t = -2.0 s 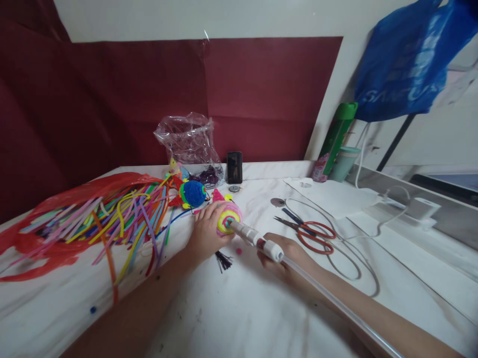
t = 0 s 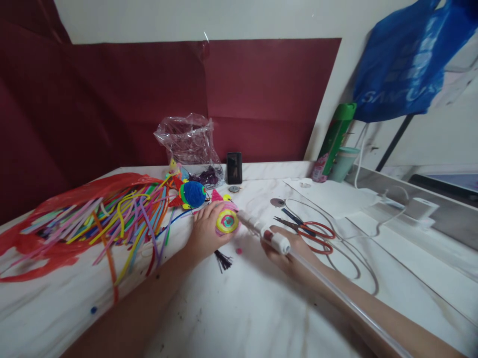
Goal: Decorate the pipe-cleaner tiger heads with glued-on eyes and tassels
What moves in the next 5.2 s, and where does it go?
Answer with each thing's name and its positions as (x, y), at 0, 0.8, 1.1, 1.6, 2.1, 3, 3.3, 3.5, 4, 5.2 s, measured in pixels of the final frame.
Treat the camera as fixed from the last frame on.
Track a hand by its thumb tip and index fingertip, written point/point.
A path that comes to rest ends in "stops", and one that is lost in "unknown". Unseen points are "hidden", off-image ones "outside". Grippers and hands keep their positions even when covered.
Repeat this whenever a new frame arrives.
white hot glue gun: (267, 235) (274, 225) stops
small pink pom-pom: (239, 252) (239, 252) (238, 251) (235, 239) (234, 228) (233, 227) (233, 227) (233, 227) (233, 226) (231, 223)
left hand: (232, 230)/(226, 205) (231, 230)/(226, 206) (231, 232)/(227, 207) (232, 233)/(228, 208) (230, 234)/(234, 211) (231, 234)/(234, 210) (231, 234)/(234, 210) (231, 233)/(234, 210) (232, 232)/(231, 209) (228, 228)/(230, 207)
right hand: (269, 243)/(270, 249) (282, 234)/(278, 235) (247, 246)/(249, 253) (242, 240)/(239, 243) (237, 230)/(238, 232) (246, 229)/(238, 229) (241, 234)/(232, 233) (242, 234)/(232, 232) (247, 228)/(236, 223) (237, 237)/(228, 227)

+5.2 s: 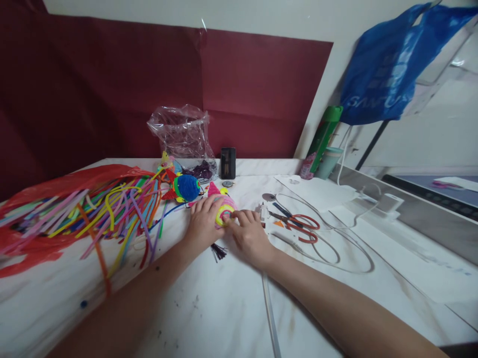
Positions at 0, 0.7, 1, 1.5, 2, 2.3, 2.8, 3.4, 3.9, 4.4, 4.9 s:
pink pipe-cleaner tiger head: (222, 210) (220, 212) (219, 212) (218, 215) (217, 213) (216, 212) (207, 204) (224, 217) (222, 218) (221, 214) (220, 212)
left hand: (222, 221)/(225, 201) (218, 218)/(219, 203) (216, 219)/(218, 204) (216, 221)/(218, 203) (207, 209)/(208, 205) (213, 214)/(209, 203) (211, 212)/(192, 188) (194, 228)/(215, 204) (203, 226)/(212, 196) (216, 231)/(213, 199) (217, 220)/(212, 203)
right hand: (231, 228)/(223, 220) (243, 218)/(239, 219) (243, 218)/(237, 218) (237, 225)/(232, 213) (237, 227)/(232, 213) (238, 226)/(230, 214) (234, 248)/(219, 236) (249, 239)/(231, 206) (233, 241)/(239, 196) (229, 233)/(243, 190) (232, 223)/(240, 196)

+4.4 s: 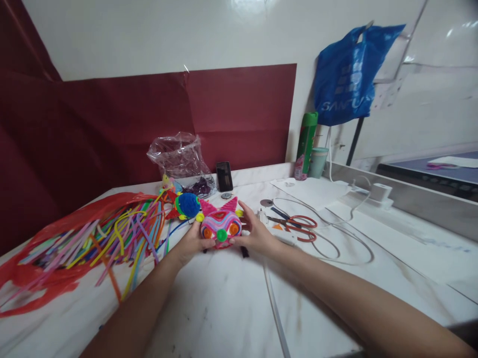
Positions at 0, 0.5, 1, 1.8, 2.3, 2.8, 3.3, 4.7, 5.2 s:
pink pipe-cleaner tiger head: (221, 226) (221, 224) (220, 215) (208, 221) (206, 216) stops
left hand: (216, 241)/(213, 213) (217, 231)/(212, 217) (214, 226)/(207, 213) (192, 216)/(192, 217) (192, 224)/(190, 226) (172, 232)/(171, 226) (186, 235)/(187, 230) (181, 200)/(188, 196) (187, 207)/(193, 206)
right hand: (229, 242)/(238, 200) (232, 233)/(237, 207) (232, 228)/(240, 198) (218, 228)/(224, 205) (247, 223)/(252, 229) (255, 211)/(256, 218) (263, 224)/(264, 224) (185, 180)/(183, 180) unknown

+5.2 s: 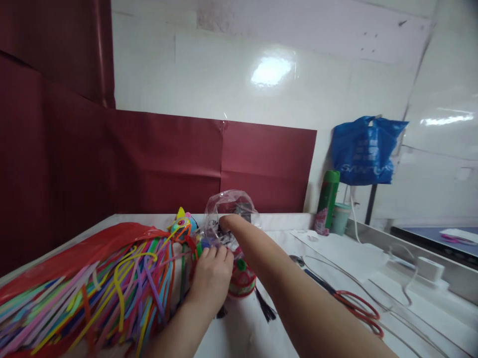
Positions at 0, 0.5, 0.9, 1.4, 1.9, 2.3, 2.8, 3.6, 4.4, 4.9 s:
dark purple tassel: hidden hidden (222, 223) (224, 225) (277, 270) (289, 356) outside hidden (291, 354) outside
left hand: (222, 259)/(228, 257) (218, 255)/(224, 255) (217, 255)/(222, 256) (217, 251)/(224, 236) (231, 249)/(231, 258) (287, 322)/(285, 316) (280, 346)/(270, 325) outside outside (287, 347)/outside

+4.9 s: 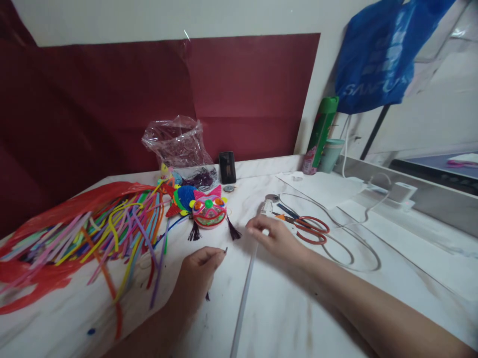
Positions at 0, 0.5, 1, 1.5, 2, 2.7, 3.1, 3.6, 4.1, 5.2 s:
white hot glue gun: (270, 211) (270, 211) (270, 211) (268, 215) (266, 213) (261, 215) (248, 239) stops
dark purple tassel: (214, 275) (214, 282) (213, 288) (209, 291) (205, 284) (189, 243) stops
left hand: (225, 253)/(223, 260) (232, 263)/(230, 272) (229, 261)/(227, 268) (222, 258)/(222, 262) (217, 252)/(217, 256) (196, 238)/(200, 242) stops
right hand: (249, 229)/(250, 232) (237, 257)/(240, 270) (238, 258)/(237, 265) (266, 214)/(263, 212) (276, 226)/(276, 221) (257, 228)/(254, 232) (246, 258)/(244, 257) (247, 261)/(251, 261) stops

